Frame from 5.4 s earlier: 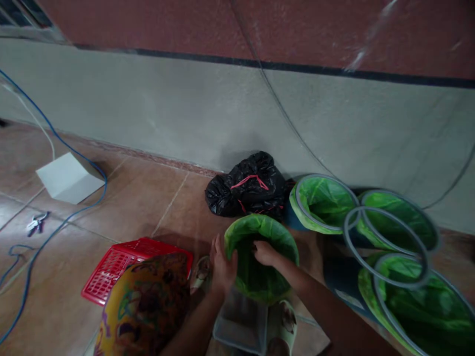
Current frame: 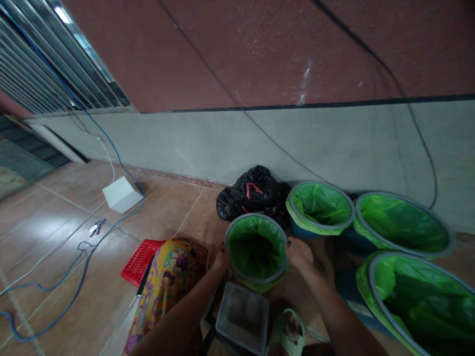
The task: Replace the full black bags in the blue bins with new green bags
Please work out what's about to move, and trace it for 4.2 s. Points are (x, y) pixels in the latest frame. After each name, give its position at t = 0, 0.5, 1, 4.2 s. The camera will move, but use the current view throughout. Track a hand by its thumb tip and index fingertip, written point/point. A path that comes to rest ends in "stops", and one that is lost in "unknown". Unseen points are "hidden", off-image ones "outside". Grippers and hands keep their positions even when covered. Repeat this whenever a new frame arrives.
gray plastic rim ring: (257, 247) (257, 249) (257, 249) (265, 267)
small bin with green bag: (257, 252) (257, 254) (257, 253) (264, 268)
left hand: (231, 248)/(232, 245) (231, 250)/(232, 247) (231, 254)/(231, 249) (236, 258)/(228, 245)

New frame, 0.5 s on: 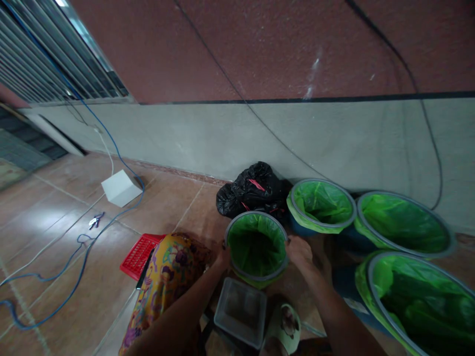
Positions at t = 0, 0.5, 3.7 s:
gray plastic rim ring: (257, 245) (257, 246) (264, 264)
small bin with green bag: (257, 250) (257, 250) (263, 265)

